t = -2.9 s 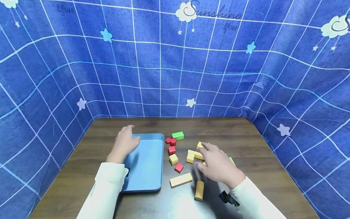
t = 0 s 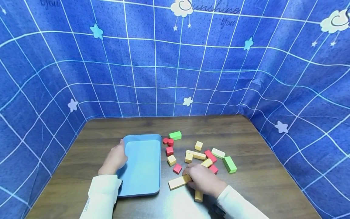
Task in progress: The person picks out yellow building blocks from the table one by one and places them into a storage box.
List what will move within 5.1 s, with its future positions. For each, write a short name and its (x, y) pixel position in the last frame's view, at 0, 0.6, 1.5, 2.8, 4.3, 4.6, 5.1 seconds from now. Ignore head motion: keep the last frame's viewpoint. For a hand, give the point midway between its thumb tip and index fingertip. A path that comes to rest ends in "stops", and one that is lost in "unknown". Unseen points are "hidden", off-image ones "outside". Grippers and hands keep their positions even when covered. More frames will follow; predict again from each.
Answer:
long flat yellow block: (180, 181) (179, 181) (175, 177) (163, 177) (152, 176) (152, 175) (150, 174)
right hand: (182, 181) (182, 179) (178, 175) (166, 176) (156, 176) (155, 175) (153, 174)

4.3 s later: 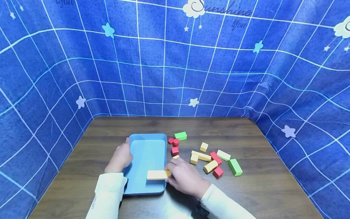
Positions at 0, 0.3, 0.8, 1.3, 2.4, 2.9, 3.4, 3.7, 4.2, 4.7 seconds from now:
right hand: (162, 175) (162, 175) (159, 173) (157, 173) (156, 175) (156, 175) (157, 176) (156, 171) (164, 159) (168, 159)

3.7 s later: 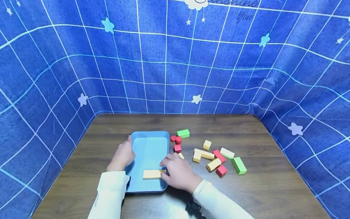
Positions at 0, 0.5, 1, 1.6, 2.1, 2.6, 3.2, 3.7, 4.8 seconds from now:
small yellow cube: (180, 156) (180, 156) (180, 156) (179, 157) (179, 158) (178, 156) (175, 156) (173, 157) (165, 159)
right hand: (158, 170) (167, 158) (170, 157) (172, 159) (171, 159) (171, 158) (168, 158) (165, 158) (158, 161)

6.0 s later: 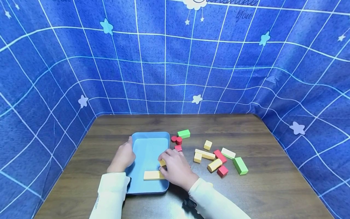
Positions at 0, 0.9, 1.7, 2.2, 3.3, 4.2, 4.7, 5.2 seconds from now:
right hand: (156, 164) (156, 166) (156, 168) (157, 169) (160, 169) (165, 161) (174, 155) (180, 153)

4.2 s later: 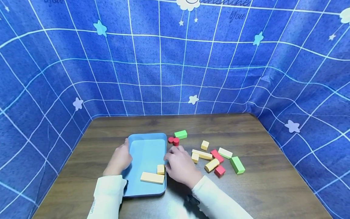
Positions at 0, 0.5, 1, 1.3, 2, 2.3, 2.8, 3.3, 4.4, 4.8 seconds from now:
small yellow cube: (205, 145) (205, 145) (205, 145) (205, 145) (207, 143) (208, 142) (208, 143) hidden (187, 145) (183, 146)
right hand: (162, 162) (171, 156) (177, 154) (181, 153) (187, 151) (188, 150) (189, 151) (189, 148) (181, 145) (177, 147)

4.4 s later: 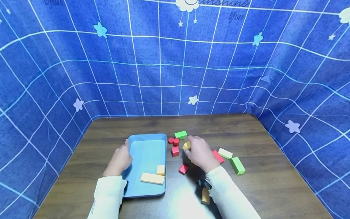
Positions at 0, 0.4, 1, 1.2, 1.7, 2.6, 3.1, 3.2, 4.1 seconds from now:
small yellow cube: (186, 146) (183, 147) (178, 150) (177, 150) (173, 153) (165, 159) stops
right hand: (181, 146) (177, 148) (173, 148) (172, 149) (168, 152) (160, 159) stops

